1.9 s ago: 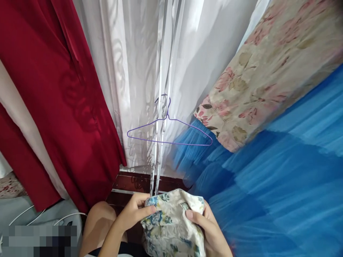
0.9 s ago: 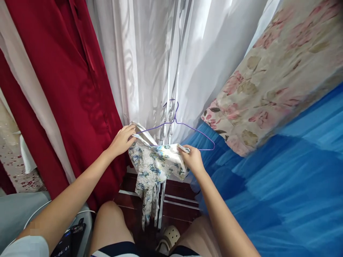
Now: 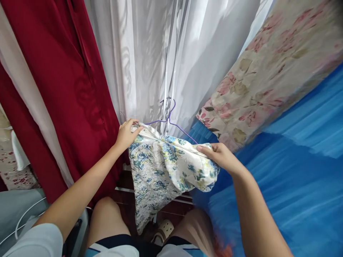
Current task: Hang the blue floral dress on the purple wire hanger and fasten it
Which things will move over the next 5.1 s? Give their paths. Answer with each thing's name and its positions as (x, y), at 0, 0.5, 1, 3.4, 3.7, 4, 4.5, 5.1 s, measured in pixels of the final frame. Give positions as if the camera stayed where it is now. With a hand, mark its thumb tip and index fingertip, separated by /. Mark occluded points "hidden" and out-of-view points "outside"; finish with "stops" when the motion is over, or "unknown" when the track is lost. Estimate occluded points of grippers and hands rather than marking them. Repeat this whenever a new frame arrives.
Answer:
blue floral dress: (163, 168) (166, 178) (159, 173) (149, 172) (148, 173) (152, 167) (153, 164) (154, 172)
left hand: (142, 128)/(140, 124) (137, 132)/(139, 129) (121, 135)/(121, 132) unknown
right hand: (199, 151)/(201, 158) (198, 133)/(187, 146) (208, 148)/(193, 146) (170, 188)/(167, 188) (168, 183)/(169, 193) (158, 191)/(159, 200) (163, 137)/(168, 148) (160, 140)/(162, 145)

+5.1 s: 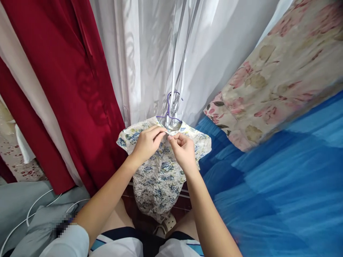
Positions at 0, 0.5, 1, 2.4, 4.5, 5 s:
blue floral dress: (161, 170) (160, 156) (171, 197) (162, 168) (167, 169) (170, 176)
purple wire hanger: (169, 118) (169, 118) (169, 118) (169, 118) (194, 129) (177, 127)
left hand: (166, 133)/(170, 133) (122, 133)/(121, 133) (171, 175)/(174, 178) (130, 142)/(132, 144) (135, 140)/(149, 143) (156, 192)/(154, 179)
right hand: (168, 136)/(170, 141) (168, 154)/(172, 160) (184, 187)/(184, 196) (184, 132)/(179, 126) (208, 164)/(217, 145) (214, 160)/(213, 132)

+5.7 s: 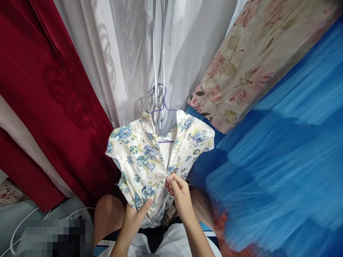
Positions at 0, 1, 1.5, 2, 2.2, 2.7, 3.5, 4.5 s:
blue floral dress: (153, 164) (164, 153) (165, 167) (167, 153) (164, 148) (179, 167) (174, 207) (187, 192)
left hand: (149, 199)/(143, 185) (174, 195)/(175, 200) (168, 126)/(169, 121) (140, 114)/(141, 118) (113, 120)/(116, 125) (160, 154)/(160, 157) (158, 225)/(159, 220) (169, 217)/(171, 203)
right hand: (168, 176)/(170, 187) (173, 121)/(172, 126) (176, 125)/(174, 129) (169, 142)/(168, 146) (171, 152)/(170, 155) (191, 178)/(189, 182) (183, 186)/(182, 183) (187, 165)/(189, 165)

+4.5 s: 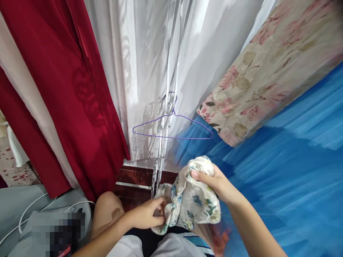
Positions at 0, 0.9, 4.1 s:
blue floral dress: (188, 200) (155, 158) (157, 169)
left hand: (167, 223)/(170, 210) (131, 137)/(129, 138) (147, 188)/(154, 183)
right hand: (191, 173)/(192, 173) (179, 139)/(179, 143) (172, 188)/(173, 186)

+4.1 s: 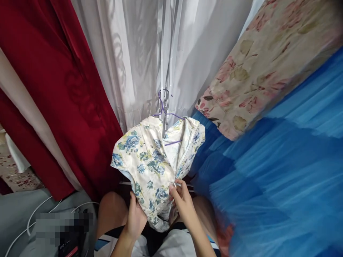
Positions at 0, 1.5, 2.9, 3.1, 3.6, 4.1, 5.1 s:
blue floral dress: (155, 168) (162, 161) (157, 150) (171, 159) (160, 185) (161, 201) (163, 166)
left hand: (146, 187)/(153, 181) (169, 160)/(169, 164) (119, 115)/(119, 113) (118, 137)/(118, 136) (153, 152)/(156, 157) (167, 170)/(167, 159) (140, 161)/(141, 164)
right hand: (171, 186)/(173, 184) (162, 197)/(169, 207) (162, 154)/(161, 160) (163, 162)/(162, 168) (168, 178)/(168, 174) (163, 182)/(165, 189) (174, 123)/(175, 130)

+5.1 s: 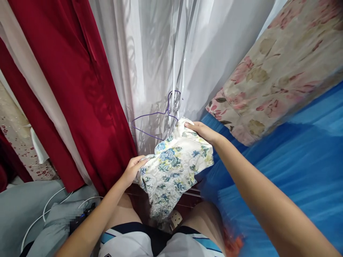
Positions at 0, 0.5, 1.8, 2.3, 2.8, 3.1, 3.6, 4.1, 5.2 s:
blue floral dress: (171, 168) (170, 155) hidden (116, 200) (163, 159) (164, 169) (165, 171) (170, 171) (180, 161)
purple wire hanger: (161, 123) (161, 123) hidden (150, 147) (187, 113) (177, 121) (181, 125) stops
left hand: (149, 161)/(150, 164) (130, 124)/(133, 126) unknown
right hand: (184, 125)/(185, 132) (187, 125)/(187, 130) (146, 240)/(129, 185) (176, 175)/(181, 146) (202, 141)/(214, 122) (203, 153)/(209, 126) (168, 186)/(172, 200) (185, 186)/(185, 202) (184, 133)/(182, 138)

